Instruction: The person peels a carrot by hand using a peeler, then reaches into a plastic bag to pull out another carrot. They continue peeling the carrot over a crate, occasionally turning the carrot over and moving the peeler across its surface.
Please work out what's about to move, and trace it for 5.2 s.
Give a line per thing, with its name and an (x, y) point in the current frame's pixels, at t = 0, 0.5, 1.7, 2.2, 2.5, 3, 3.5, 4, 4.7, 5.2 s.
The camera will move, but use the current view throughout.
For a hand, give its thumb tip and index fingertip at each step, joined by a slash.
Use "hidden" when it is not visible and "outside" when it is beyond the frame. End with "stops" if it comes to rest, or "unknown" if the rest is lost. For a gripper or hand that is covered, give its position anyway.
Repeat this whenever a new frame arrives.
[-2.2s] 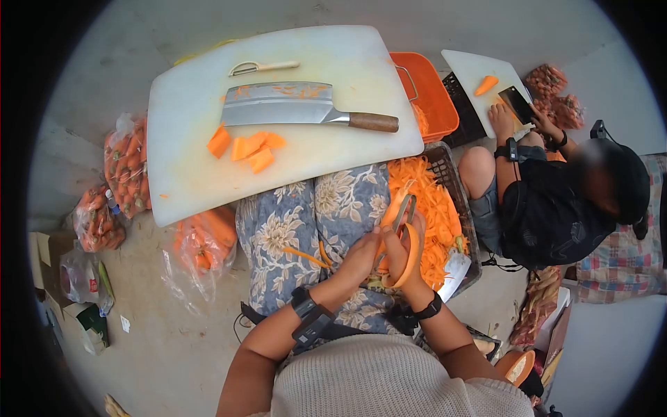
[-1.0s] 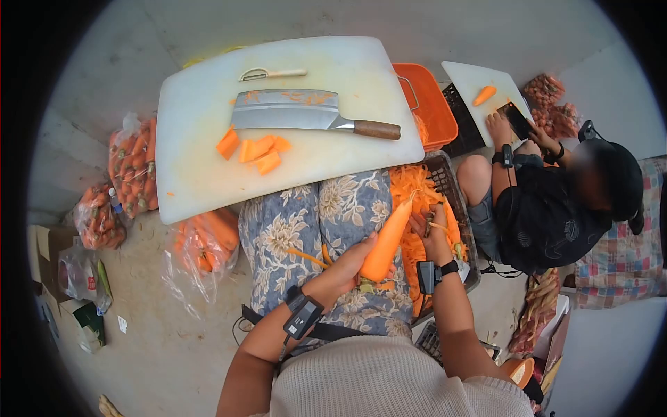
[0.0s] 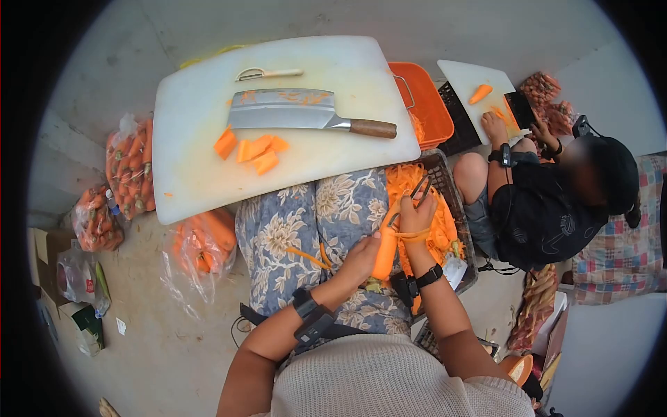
metal peeler: (414, 198) (422, 190) (404, 210) (420, 190) (416, 203) (403, 223) (415, 198) (421, 188) (415, 207) (418, 217)
left hand: (376, 233)/(385, 246) (377, 235)/(388, 249) (371, 232)/(386, 241) (376, 232)/(388, 246) (374, 233)/(387, 249) (371, 235)/(387, 240) (378, 237)/(386, 247) (382, 236)/(390, 246) (388, 244)/(391, 251) (383, 243)/(390, 250)
right hand: (406, 196)/(415, 197) (414, 187)/(416, 194) (392, 216)/(403, 213) (410, 188)/(411, 197) (415, 195)/(415, 200) (386, 234)/(399, 229) (400, 204)/(411, 204) (411, 187)/(414, 194) (417, 191)/(412, 200) (423, 200)/(420, 206)

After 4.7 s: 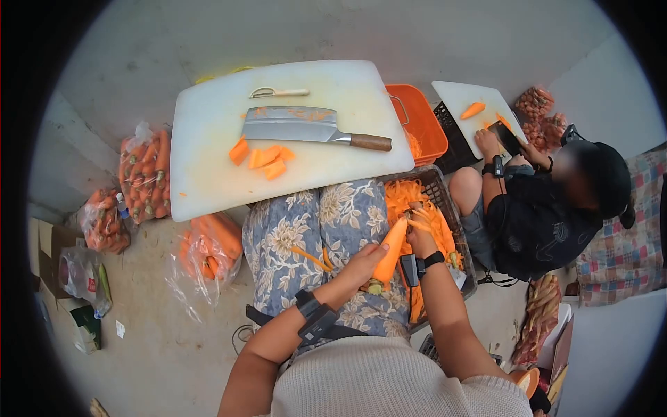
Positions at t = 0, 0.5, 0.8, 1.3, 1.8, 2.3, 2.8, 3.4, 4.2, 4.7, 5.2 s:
large whole carrot: (391, 251) (390, 250) (389, 248) (385, 247) (389, 252) (387, 247) (385, 236) (377, 236) (384, 249) (380, 240) (376, 237)
metal peeler: (412, 217) (415, 224) (423, 211) (407, 217) (417, 203) (415, 236) (401, 227) (394, 214) (411, 195) (424, 225) (393, 217)
left hand: (385, 246)/(389, 254) (381, 244)/(388, 253) (378, 244)/(388, 250) (377, 241)/(384, 246) (385, 243)/(390, 253) (376, 240)/(387, 251) (373, 239)/(388, 246) (372, 231)/(386, 238) (379, 239)/(385, 249) (370, 237)/(386, 247) (369, 229)/(386, 242)
right hand: (413, 202)/(409, 210) (419, 209)/(417, 214) (416, 214)/(416, 217) (393, 225)/(404, 219) (408, 205)/(411, 212) (421, 221)/(421, 225) (388, 238)/(400, 233) (381, 225)/(393, 215) (401, 199)/(403, 209) (424, 211)/(421, 213) (380, 227)/(391, 216)

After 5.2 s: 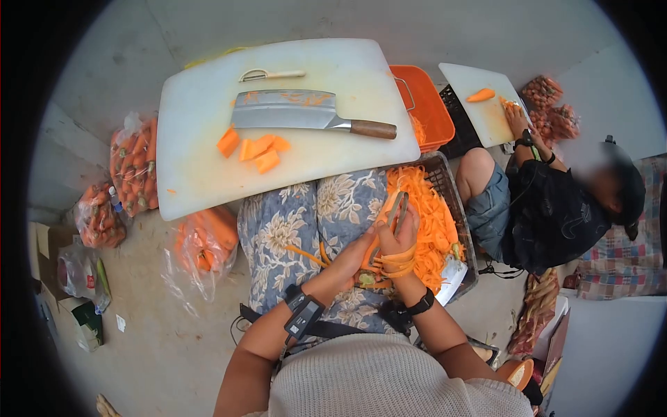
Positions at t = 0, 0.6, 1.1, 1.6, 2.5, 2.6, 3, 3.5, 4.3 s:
large whole carrot: (377, 235) (381, 245) (383, 242) (378, 236) (375, 245) (376, 243) (383, 245) (384, 238) (387, 244)
metal peeler: (396, 213) (410, 190) (416, 199) (401, 216) (408, 183) (408, 182) (422, 193) (406, 222) (424, 192)
left hand: (369, 226)/(387, 239) (374, 230)/(385, 245) (373, 232)/(385, 248) (365, 226)/(386, 241) (371, 224)/(382, 244) (372, 225)/(383, 244) (375, 235)/(384, 250) stops
right hand: (381, 224)/(394, 211) (400, 191)/(404, 193) (417, 188)/(412, 191) (386, 228)/(398, 219) (399, 185)/(406, 188) (400, 182)/(407, 187) (417, 189)/(418, 197) (396, 229)/(405, 223) (416, 189)/(419, 195)

